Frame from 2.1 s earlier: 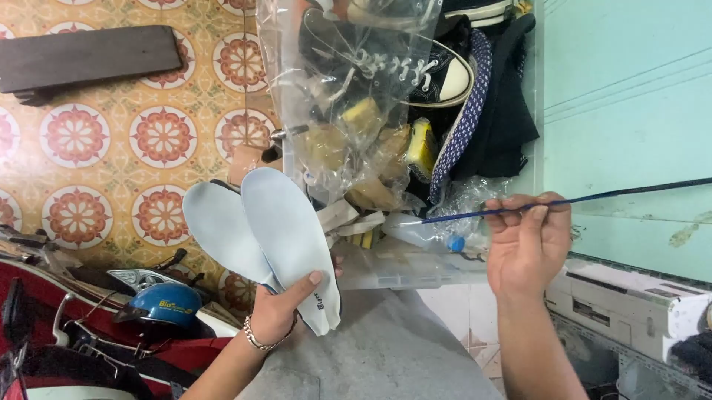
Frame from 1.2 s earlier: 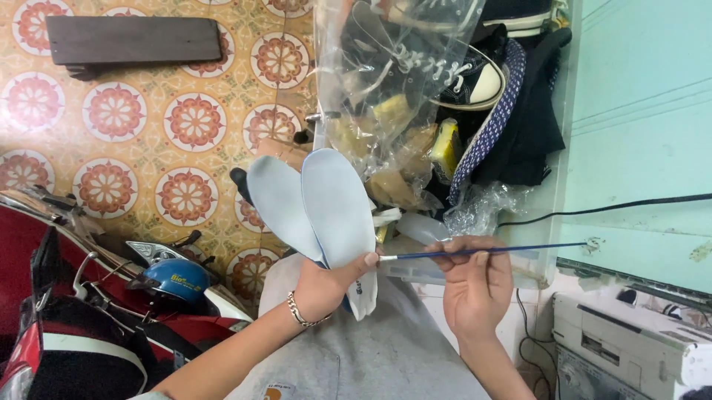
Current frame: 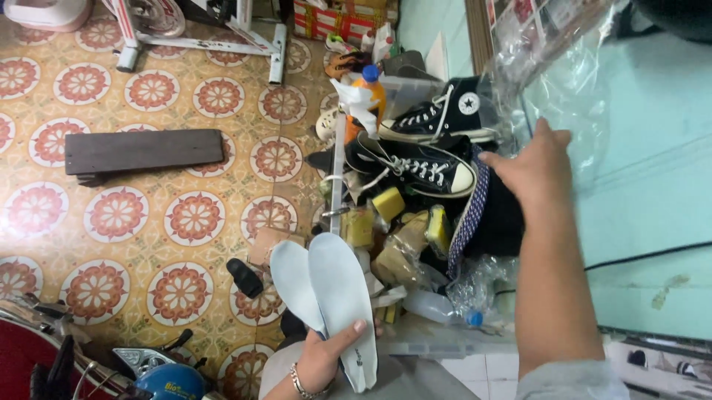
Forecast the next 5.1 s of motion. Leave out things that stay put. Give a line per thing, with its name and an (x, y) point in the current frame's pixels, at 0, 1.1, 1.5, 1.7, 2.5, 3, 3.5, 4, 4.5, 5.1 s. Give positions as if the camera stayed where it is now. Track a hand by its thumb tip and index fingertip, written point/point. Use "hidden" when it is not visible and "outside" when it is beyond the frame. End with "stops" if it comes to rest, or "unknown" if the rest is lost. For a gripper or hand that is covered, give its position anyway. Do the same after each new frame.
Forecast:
pair of light blue insoles: (328, 298) (316, 290) (329, 284) (343, 263) (344, 263) (356, 237) (397, 251) (374, 239) (374, 270) (375, 281)
thin blue paintbrush: hidden hidden hidden (452, 279) (461, 290) (467, 276) (439, 274) (546, 206) (528, 181) (445, 143)
large clear plastic bag: (551, 94) (557, 131) stops
orange Minute Maid bottle: (367, 102) (555, 132) (439, 289) (419, 276) (418, 296) (425, 287) (423, 280) (422, 286) (428, 288) (428, 288)
blue bottle cap: (370, 73) (443, 217) (471, 274) (440, 286) (449, 297) (447, 276) (480, 249) (513, 223) (498, 201) (447, 166)
crumpled white tissue: (355, 103) (634, 178) (431, 299) (411, 272) (386, 305) (415, 266) (416, 285) (456, 268) (462, 277) (462, 277)
left hand: (363, 320)/(361, 302) (355, 317)/(361, 312) (428, 335)/(381, 298) (426, 297)/(379, 275) (397, 306)/(376, 272) (415, 287)/(382, 256) (415, 308)/(393, 264) (421, 294)/(398, 258) (417, 304)/(396, 273) (399, 309)/(389, 281)
right hand: (482, 153)/(544, 121) (676, 177)/(666, 162) (451, 278)/(463, 265) (419, 286)/(435, 273) (432, 298)/(435, 285) (433, 276)/(443, 265) (425, 285)/(426, 277) (508, 223)/(511, 212) (499, 202)/(502, 191) (449, 162)/(446, 169)

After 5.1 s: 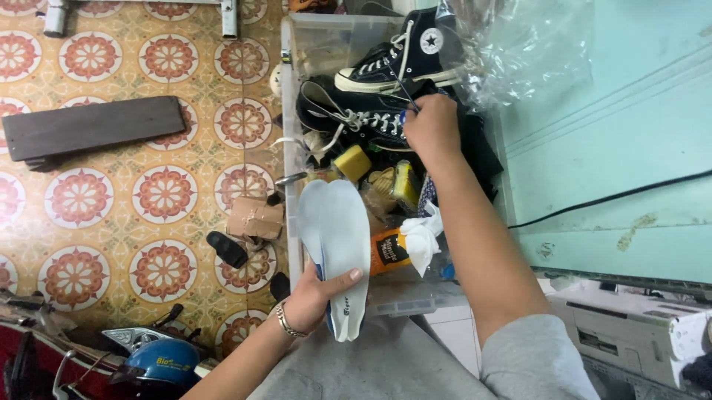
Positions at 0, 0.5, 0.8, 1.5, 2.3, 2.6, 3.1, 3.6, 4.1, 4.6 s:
pair of light blue insoles: (335, 247) (330, 236) (338, 240) (356, 260) (342, 247) (334, 239) (339, 237) (312, 220) (297, 218) (304, 230)
thin blue paintbrush: (403, 89) (386, 215) (372, 313) (425, 221) (451, 221) (418, 252) (359, 307) hidden hidden hidden
orange Minute Maid bottle: (392, 249) (392, 249) (392, 249) (392, 249) (392, 249) (387, 258) (384, 260) (370, 268) (379, 260) (362, 262)
crumpled white tissue: (422, 238) (422, 238) (422, 238) (422, 238) (422, 238) (405, 240) (369, 266) (410, 265) (363, 263) (343, 286)
left hand: (359, 273)/(352, 245) (334, 244)/(343, 231) (337, 239)/(352, 230) (336, 257)/(382, 281) (311, 232)/(369, 258) (305, 231)/(361, 252) (337, 236)/(342, 237) (311, 227)/(341, 233) (269, 220)/(323, 242) (268, 229)/(309, 236)
right hand: (408, 110)/(405, 119) (345, 303)/(357, 263) (353, 321)/(353, 306) (390, 215)/(394, 219) (435, 236)/(458, 223) (421, 249)/(419, 251) (377, 295)/(366, 288) (401, 287)/(410, 250) (384, 281)/(387, 261) (346, 285)/(354, 251)

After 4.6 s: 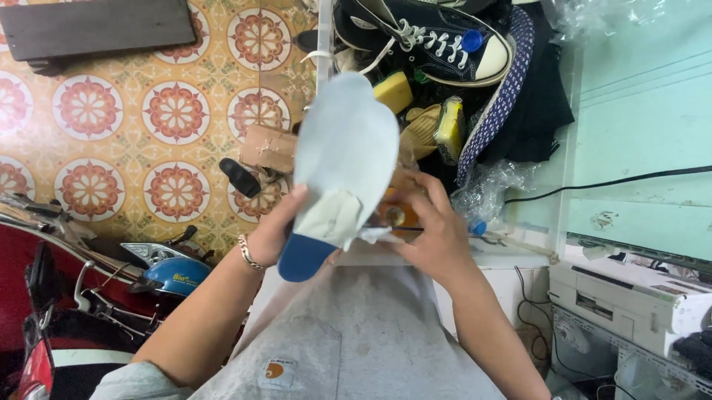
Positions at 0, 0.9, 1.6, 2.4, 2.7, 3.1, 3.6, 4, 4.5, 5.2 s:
pair of light blue insoles: (339, 169) (405, 195) (402, 192) (422, 195) (395, 189) (364, 174) (356, 178) (319, 166) (345, 189) (398, 169)
thin blue paintbrush: hidden hidden hidden (425, 283) (429, 274) (435, 260) (443, 242) (358, 211) (405, 229) (454, 242)
orange Minute Maid bottle: (398, 211) (461, 222) (456, 211) (461, 229) (462, 208) (432, 207) (425, 213) (412, 215) (399, 217) (430, 219)
crumpled white tissue: (376, 236) hidden (496, 223) (498, 215) (499, 212) (483, 211) (433, 238) (366, 216) (375, 251) (404, 226)
left hand: (299, 163)/(343, 176) (387, 198)/(405, 228) (397, 190)/(412, 208) (412, 214)/(422, 219) (399, 215)/(397, 212) (366, 203)/(381, 206) (346, 201)/(372, 220) (310, 203)/(342, 184) (346, 222)/(363, 224) (383, 186)/(389, 192)
right hand: (376, 233)/(390, 199) (439, 235)/(467, 211) (503, 238)/(514, 215) (437, 261)/(424, 255) (486, 228)/(515, 213) (491, 229)/(501, 196) (480, 251)/(455, 220) (388, 227)/(383, 210) (397, 237)/(389, 214) (434, 233)/(453, 231)

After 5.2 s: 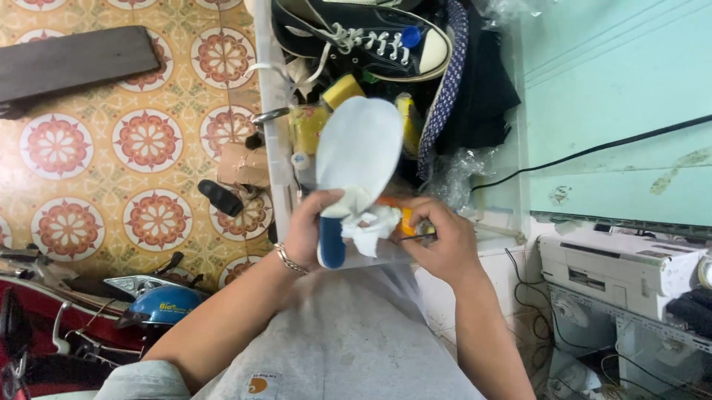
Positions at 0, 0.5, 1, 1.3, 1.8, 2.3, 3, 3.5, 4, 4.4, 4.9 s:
pair of light blue insoles: (356, 172) (309, 136) (348, 170) (377, 180) (383, 171) (380, 178) (370, 147) (394, 164) (415, 208) (414, 214) (416, 214)
thin blue paintbrush: (417, 237) (466, 231) (519, 224) (584, 245) (593, 255) (553, 237) (501, 219) (547, 233) (587, 253) (585, 259) (569, 248)
orange Minute Maid bottle: (400, 217) (406, 211) (465, 202) stops
crumpled white tissue: (370, 228) (341, 196) hidden hidden hidden hidden (378, 203) stops
left hand: (343, 191)/(351, 196) (313, 171)/(320, 171) (353, 206)/(366, 199) (381, 205)/(392, 213) (383, 190)/(396, 185) (378, 183)/(382, 194) (360, 157)/(359, 153) (390, 216)/(370, 175) (395, 245)/(405, 200) (387, 260)/(408, 221) (392, 259)/(400, 240)
right hand: (398, 231)/(415, 226) (411, 225)/(435, 209) (522, 220)/(514, 217) (670, 291)/(589, 254) (572, 237)/(617, 246) (511, 219)/(548, 225) (476, 215)/(486, 211) (551, 225)/(560, 227) (614, 251)/(619, 257) (612, 257)/(621, 263) (582, 240)/(591, 247)

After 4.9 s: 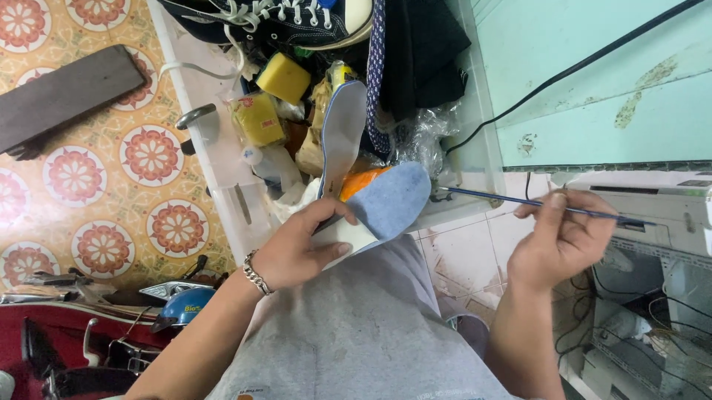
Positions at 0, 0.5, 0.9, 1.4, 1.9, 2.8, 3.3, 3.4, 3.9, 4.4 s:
pair of light blue insoles: (367, 194) (368, 197) (367, 193) (355, 178) (350, 178) (344, 176) (346, 176) (346, 173) (329, 173) (330, 177)
thin blue paintbrush: (545, 204) (468, 179) (476, 179) (562, 204) (560, 213) (450, 212) (432, 221) (436, 220) (418, 217) (418, 220)
left hand: (348, 246)/(353, 225) (349, 256)/(368, 226) (349, 247)/(356, 234) (341, 234)/(340, 222) (340, 232)/(337, 227) (339, 232)/(330, 219) (340, 231)/(329, 214) (338, 230)/(326, 214) (331, 216)/(291, 168) (322, 205)/(291, 158)
right hand: (558, 194)/(570, 201) (438, 173)/(445, 173) (457, 175)/(460, 174) (591, 195)/(599, 200) (595, 206)/(606, 211) (489, 208)/(491, 211) (462, 217)/(469, 220) (474, 216)/(480, 220) (452, 219)/(461, 218) (449, 223)/(458, 232)

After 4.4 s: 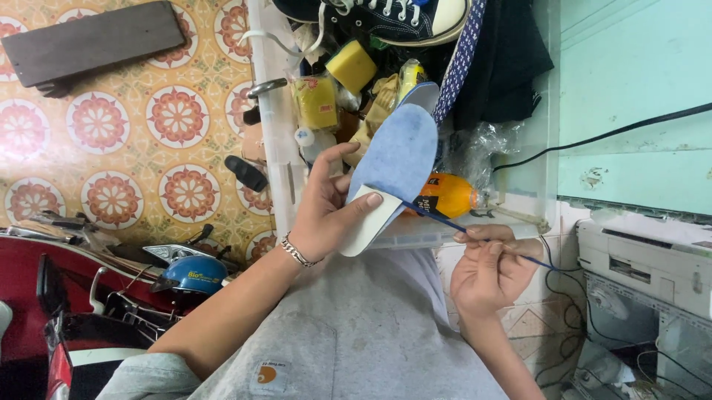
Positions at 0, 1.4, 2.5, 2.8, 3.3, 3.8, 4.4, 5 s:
left hand: (379, 198)/(355, 146) (369, 210)/(340, 184) (369, 218)/(339, 195) (369, 217)/(337, 196) (363, 213)/(327, 195) stops
right hand: (500, 240)/(508, 250) (518, 236)/(527, 246) (515, 237)/(528, 244) (512, 237)/(526, 245) (506, 238)/(520, 243) (517, 234)/(531, 241) (520, 231)/(533, 240) (517, 227)/(528, 235)

